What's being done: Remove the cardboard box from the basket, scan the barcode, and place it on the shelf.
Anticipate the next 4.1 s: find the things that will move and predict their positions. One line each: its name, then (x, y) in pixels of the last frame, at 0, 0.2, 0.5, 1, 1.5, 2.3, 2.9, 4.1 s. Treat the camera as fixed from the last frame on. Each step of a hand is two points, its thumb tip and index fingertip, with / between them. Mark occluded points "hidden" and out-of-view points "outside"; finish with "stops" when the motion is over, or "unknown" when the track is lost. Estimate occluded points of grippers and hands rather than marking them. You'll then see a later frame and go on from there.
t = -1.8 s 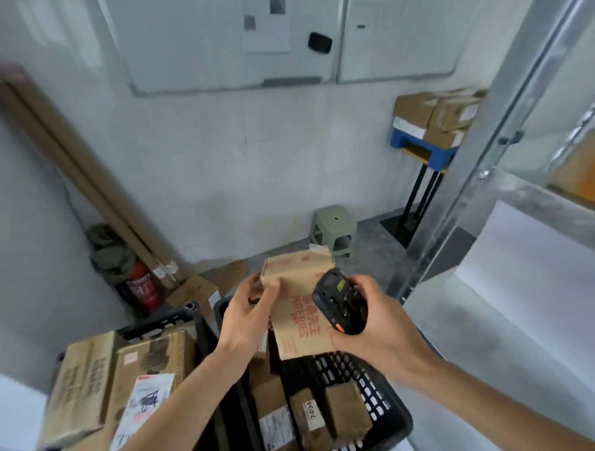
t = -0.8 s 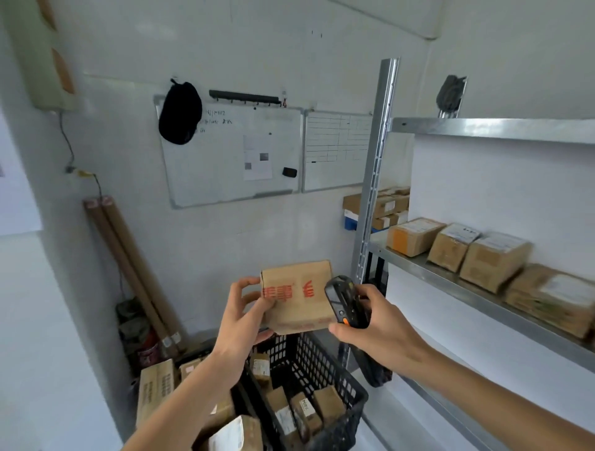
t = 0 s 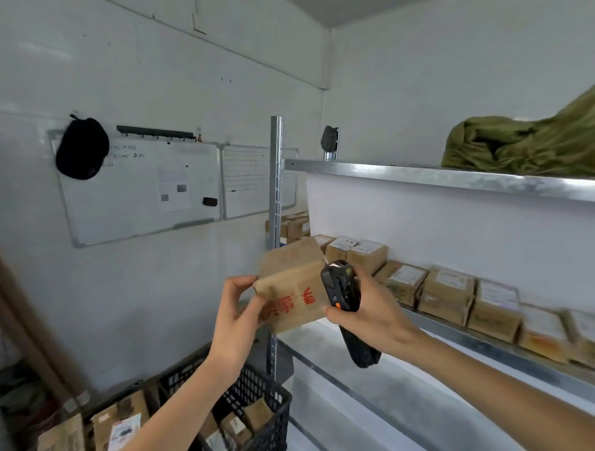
cardboard box with red print: (293, 285) (342, 277) (416, 278) (507, 271) (583, 279) (551, 275) outside outside
black handheld barcode scanner: (345, 299) (399, 299) (487, 312) outside outside outside outside outside
left hand: (267, 293)/(259, 284) (306, 279)/(303, 278) (379, 279)/(374, 268) (465, 311)/(456, 267) outside/(514, 283) (557, 305)/(506, 272) outside/(563, 279) outside
right hand: (324, 309)/(332, 279) (383, 315)/(388, 275) (473, 334)/(469, 286) outside/(572, 299) outside outside outside outside

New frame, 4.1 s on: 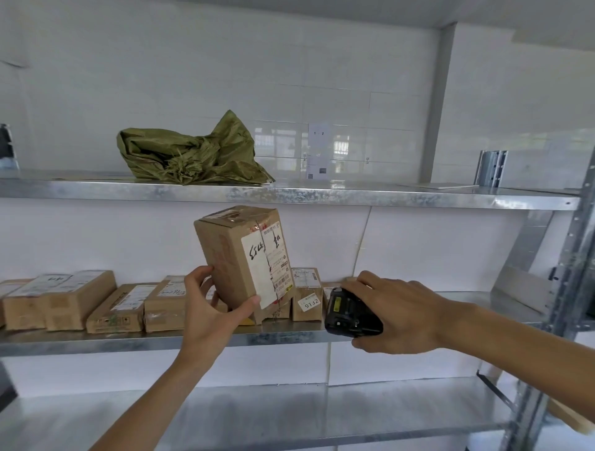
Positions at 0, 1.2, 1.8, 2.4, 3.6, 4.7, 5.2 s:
cardboard box with red print: (245, 262) (238, 266) (301, 276) (515, 273) (437, 285) (431, 294) hidden
black handheld barcode scanner: (351, 314) (346, 312) (384, 319) (527, 299) (450, 290) (409, 266) (199, 305)
left hand: (258, 302)/(219, 268) (254, 310)/(211, 272) (300, 308)/(270, 276) (485, 301)/(452, 275) (425, 297)/(413, 289) (379, 281)/(359, 262) (132, 344)/(96, 315)
right hand: (349, 338)/(334, 285) (347, 335)/(343, 297) (387, 351)/(370, 291) (519, 330)/(515, 273) (446, 301)/(442, 285) (411, 282)/(394, 252) (200, 331)/(179, 292)

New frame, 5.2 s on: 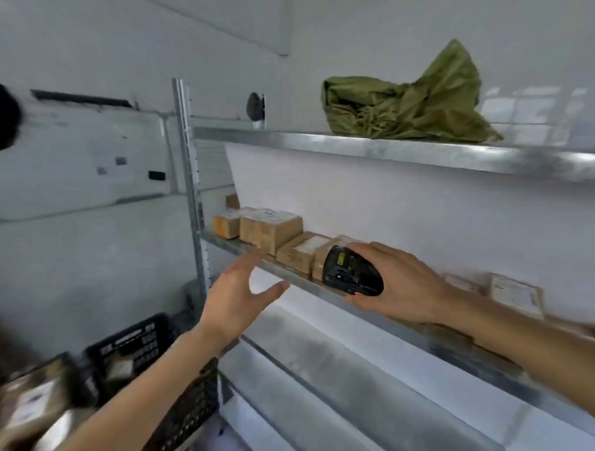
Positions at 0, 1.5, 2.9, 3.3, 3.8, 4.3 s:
small box with yellow tape: (121, 369) (121, 369) (126, 366) (132, 355) (130, 313) (159, 259)
black handheld barcode scanner: (352, 272) (149, 323) (140, 361) (146, 350) (147, 314) (177, 267)
left hand: (286, 281)/(270, 245) (106, 341)/(99, 337) (116, 370)/(113, 368) (124, 359)/(120, 356) (122, 321)/(122, 314) (150, 276)/(151, 258)
right hand: (346, 299)/(337, 250) (146, 331)/(150, 318) (142, 367)/(138, 358) (147, 356)/(143, 348) (145, 323)/(143, 310) (171, 279)/(173, 259)

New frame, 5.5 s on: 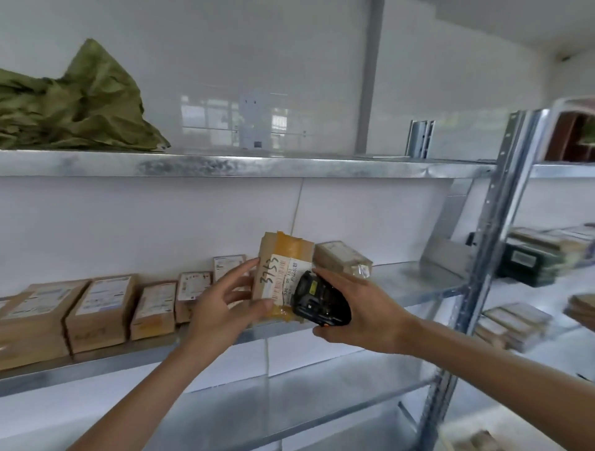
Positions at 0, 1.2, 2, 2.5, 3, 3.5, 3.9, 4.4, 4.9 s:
small box with yellow tape: (283, 276) (436, 250) (448, 247) (441, 244) (436, 248) (421, 263) (408, 275) (401, 274) (390, 271)
black handheld barcode scanner: (321, 299) (494, 270) (503, 262) (484, 258) (447, 257) (426, 265) (412, 278) (402, 277) (393, 271)
left hand: (271, 306)/(261, 262) (418, 274)/(405, 239) (429, 270)/(417, 234) (424, 266)/(411, 232) (423, 264)/(404, 238) (420, 285)/(408, 263) (406, 296)/(392, 275) (400, 282)/(394, 269) (386, 280)/(373, 270)
right hand: (315, 332)/(307, 273) (499, 291)/(479, 246) (507, 276)/(489, 239) (490, 274)/(474, 236) (447, 278)/(439, 237) (430, 283)/(418, 252) (420, 295)/(403, 267) (407, 292)/(396, 268) (397, 285)/(387, 262)

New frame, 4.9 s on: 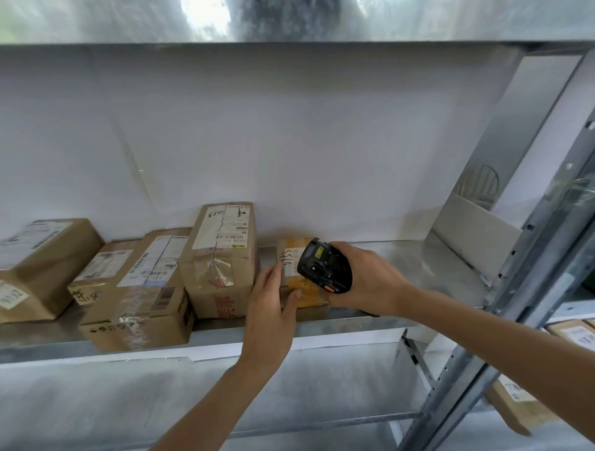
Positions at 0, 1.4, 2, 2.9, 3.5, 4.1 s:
black handheld barcode scanner: (324, 266) outside hidden outside outside outside
left hand: (297, 284)/(285, 260) outside unknown
right hand: (322, 295)/(321, 248) outside unknown

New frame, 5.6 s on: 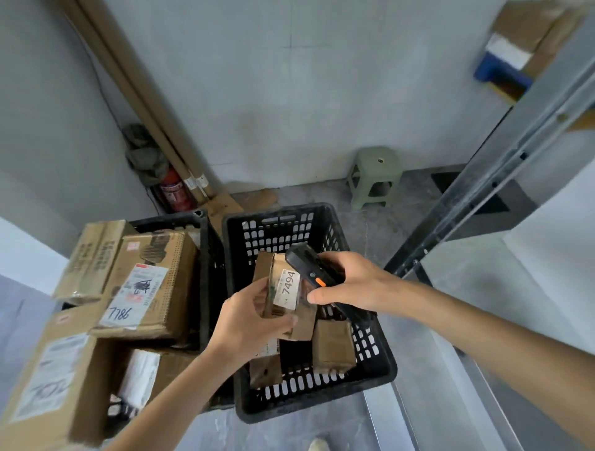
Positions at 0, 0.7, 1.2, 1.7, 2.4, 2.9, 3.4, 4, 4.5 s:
flat DOLL box labeled 7494: (291, 296) (262, 247) hidden hidden hidden hidden hidden hidden hidden
black handheld barcode scanner: (319, 272) (437, 231) hidden hidden hidden hidden hidden hidden hidden
left hand: (294, 322)/(288, 289) (153, 359)/(169, 200) unknown
right hand: (305, 296)/(305, 276) (356, 264)/(397, 244) unknown

